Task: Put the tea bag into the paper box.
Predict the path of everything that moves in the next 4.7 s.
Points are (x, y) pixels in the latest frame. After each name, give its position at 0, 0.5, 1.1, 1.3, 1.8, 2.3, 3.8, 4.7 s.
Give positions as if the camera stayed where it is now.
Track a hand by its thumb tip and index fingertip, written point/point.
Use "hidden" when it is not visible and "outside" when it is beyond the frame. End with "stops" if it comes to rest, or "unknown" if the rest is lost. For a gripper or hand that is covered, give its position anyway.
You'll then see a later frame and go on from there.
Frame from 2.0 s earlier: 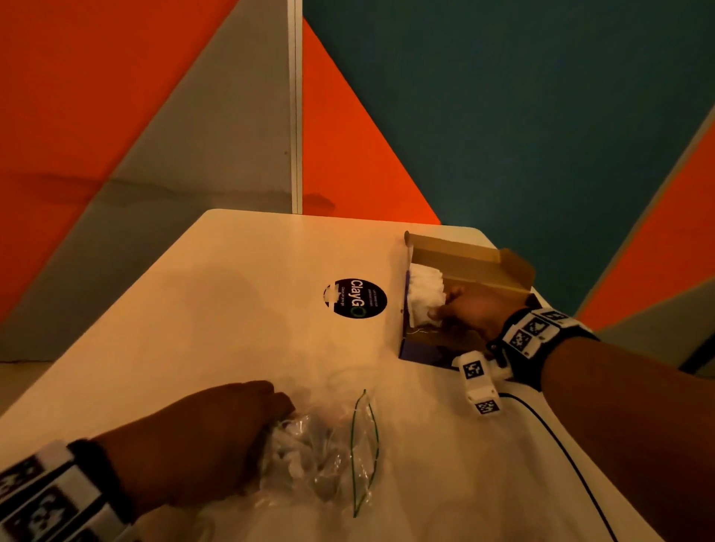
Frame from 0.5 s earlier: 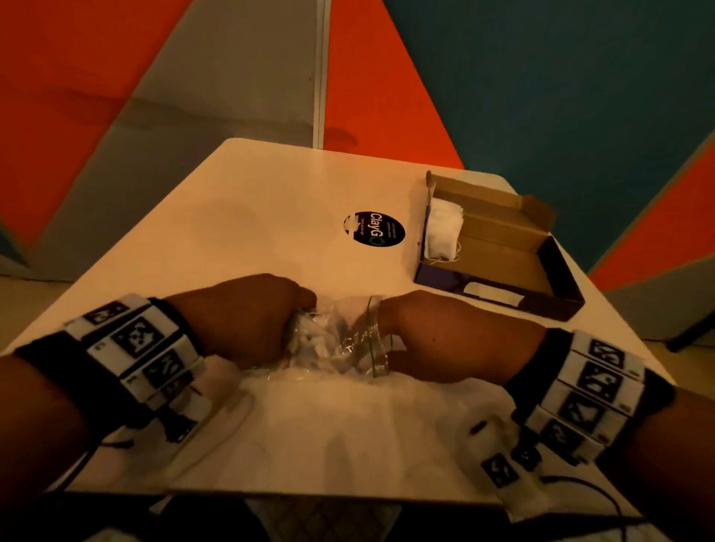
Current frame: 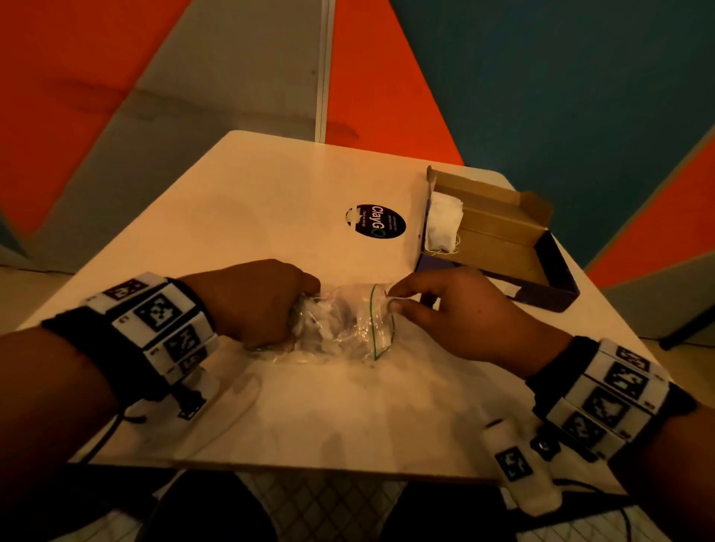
clear zip bag of tea bags: (338, 324) (339, 324) (341, 323) (341, 322) (357, 320) stops
white tea bag: hidden (385, 325) (388, 300) (415, 283) (437, 249) (433, 241) (390, 267) (408, 246)
white tea bag: hidden hidden hidden hidden hidden (356, 224) (363, 286) (359, 254)
left hand: (293, 338)/(315, 308) (294, 340)/(318, 304) (292, 339)/(313, 311) (293, 339)/(315, 310) (373, 271)/(352, 241) (346, 216)/(343, 220) (359, 267)/(375, 271) (354, 240)/(360, 225)
right hand: (392, 302)/(381, 296) (399, 336)/(384, 331) (396, 301)/(385, 292) (425, 265)/(415, 263) (456, 225)/(450, 228) (454, 234)/(438, 232) (417, 283)/(408, 284) (450, 246)/(433, 249)

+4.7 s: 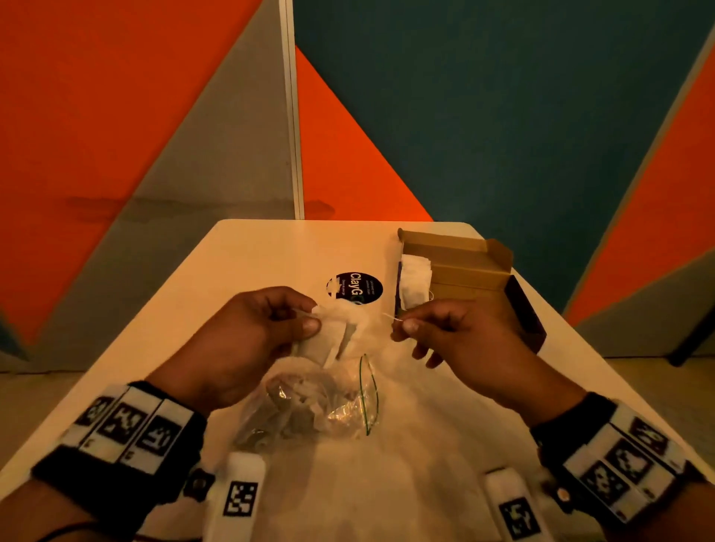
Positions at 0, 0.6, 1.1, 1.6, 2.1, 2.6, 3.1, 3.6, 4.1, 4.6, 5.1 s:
white tea bag: (366, 326) (375, 316) (391, 330) (367, 365) (384, 352) (402, 339) (378, 359) (390, 316) (397, 304) (404, 293) (418, 271)
white tea bag: (324, 340) (349, 336) (336, 345) (321, 356) (333, 353) (307, 377) (337, 329) (366, 332) (366, 329) (397, 297) (416, 275)
left hand: (318, 328)/(322, 315) (342, 329)/(342, 313) (334, 335)/(335, 326) (336, 327)/(339, 325) (345, 328)/(352, 331) (305, 357)/(313, 356) (332, 315)/(328, 299) (359, 326)/(361, 308) (362, 322)/(352, 287) (332, 395)/(339, 318) (271, 404)/(291, 367)
right hand: (403, 320)/(389, 324) (398, 312)/(387, 294) (398, 314)/(376, 314) (354, 345)/(349, 343) (340, 353)/(341, 353) (389, 317)/(381, 320) (378, 343)/(357, 347) (378, 323)/(370, 306) (385, 324)/(376, 310) (411, 299)/(406, 286) (420, 277)/(422, 271)

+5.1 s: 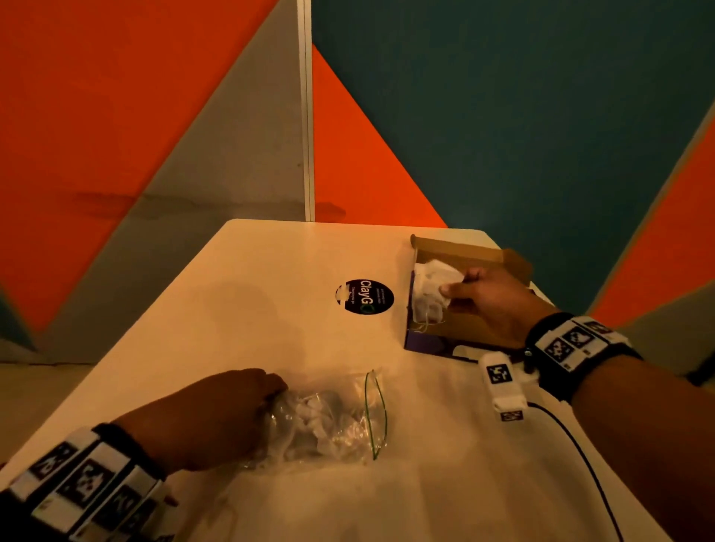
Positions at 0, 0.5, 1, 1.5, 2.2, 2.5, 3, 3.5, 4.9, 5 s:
clear zip bag of tea bags: (324, 422) (332, 419) (328, 426) (307, 434) (304, 439) (303, 438) (304, 440) (305, 443) (342, 452) (342, 452)
white tea bag: (436, 285) (430, 313) stops
white tea bag: (432, 288) (429, 316) stops
left hand: (275, 423)/(297, 382) (279, 434)/(304, 387) (274, 434)/(296, 385) (268, 433)/(279, 405) (271, 440)/(275, 411) (270, 438)/(276, 409) (270, 434)/(279, 407) (268, 436)/(278, 409) (366, 347)/(355, 346) (357, 342)/(350, 337)
right hand: (436, 290)/(439, 283) (434, 319)/(434, 316) (444, 287)/(458, 281) (353, 424)/(324, 381) (364, 412)/(355, 403) (365, 416)/(340, 424) (356, 419)/(348, 418) (366, 412)/(363, 423) (429, 342)/(429, 315) (425, 344)/(438, 308)

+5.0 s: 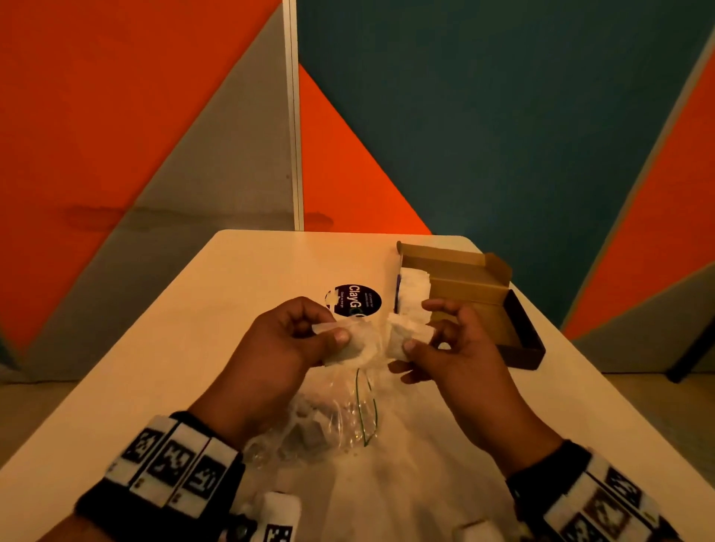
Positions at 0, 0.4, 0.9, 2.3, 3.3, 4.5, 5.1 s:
white tea bag: (347, 342) (363, 358) (366, 368) (362, 359) (302, 342) (345, 338) (382, 344)
white tea bag: (408, 338) (397, 342) (387, 344) (384, 358) (436, 352) (405, 361) (404, 353)
left hand: (343, 336)/(337, 331) (360, 345)/(357, 339) (371, 356)/(364, 348) (355, 346)/(357, 342) (309, 323)/(302, 328) (346, 332)/(345, 318) (371, 338)/(368, 324)
right hand: (407, 336)/(417, 302) (404, 325)/(386, 329) (388, 332)/(377, 337) (394, 336)/(365, 331) (409, 346)/(402, 339) (409, 351)/(387, 334) (393, 335)/(395, 282)

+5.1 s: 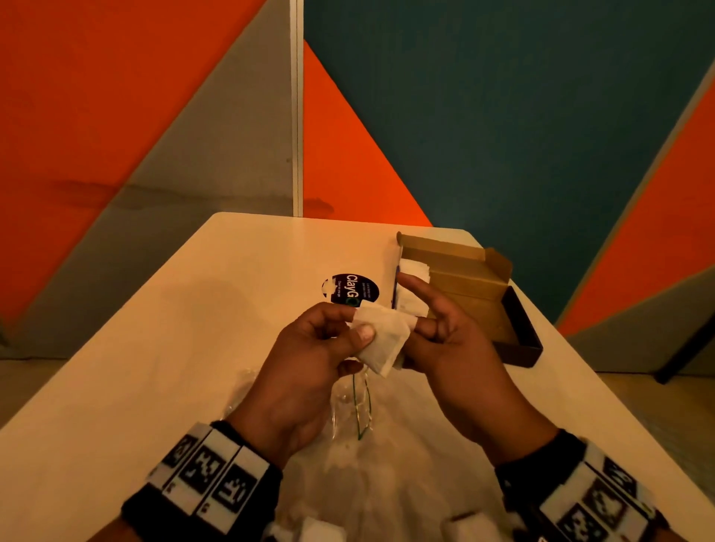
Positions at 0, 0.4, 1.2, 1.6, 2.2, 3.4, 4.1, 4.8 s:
clear zip bag of tea bags: (346, 410) (346, 410) (346, 410) (314, 405) (319, 403) (316, 416) (318, 418) (310, 423)
white tea bag: (380, 336) (373, 333) (426, 272) (412, 303) (411, 310) stops
white tea bag: (402, 346) (413, 316) (431, 268) (412, 298) (410, 305) stops
left hand: (368, 330)/(367, 315) (365, 328)/(362, 325) (330, 368)/(327, 318) (272, 410)/(291, 371) (282, 411)/(293, 387) (281, 413)/(302, 370) (282, 420)/(298, 373) (281, 418)/(300, 379)
right hand: (391, 328)/(396, 273) (396, 344)/(392, 291) (427, 279)/(427, 272) (414, 309)/(423, 310) (411, 314)/(422, 306) (367, 430)/(354, 403) (375, 414)/(362, 399) (339, 420)/(320, 396)

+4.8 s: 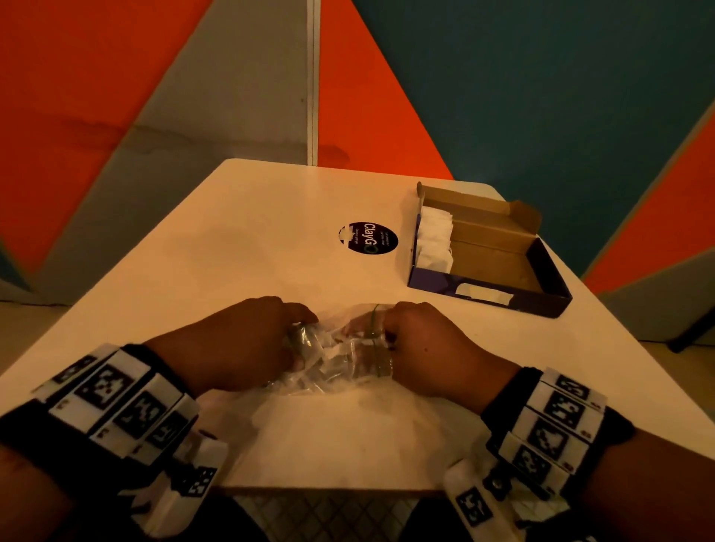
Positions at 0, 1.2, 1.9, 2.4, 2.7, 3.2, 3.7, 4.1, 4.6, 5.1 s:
clear zip bag of tea bags: (335, 352) (354, 337) stops
white tea bag: hidden (395, 282) (350, 248) (382, 307) (352, 291) (334, 257) (348, 266) (400, 260) (411, 267) (386, 281)
white tea bag: hidden (422, 267) (414, 282) (404, 285) (377, 277) (353, 243) (374, 247) (423, 243) (437, 242) (453, 266)
left hand: (302, 351)/(322, 316) (407, 258)/(390, 253) (350, 236)/(356, 229) (388, 290)/(401, 290) (353, 267)/(368, 277) (328, 229)/(348, 238) (342, 238)/(358, 244) (402, 264)/(386, 239) (403, 265)/(401, 248) (389, 258)/(401, 256)
right hand: (362, 355)/(343, 331) (417, 263)/(415, 260) (425, 269)/(424, 266) (400, 285)/(390, 276) (412, 287)/(407, 279) (441, 333)/(428, 303) (416, 271)/(402, 273) (413, 269)/(402, 281) (475, 234)/(458, 209) (437, 276)/(417, 253)

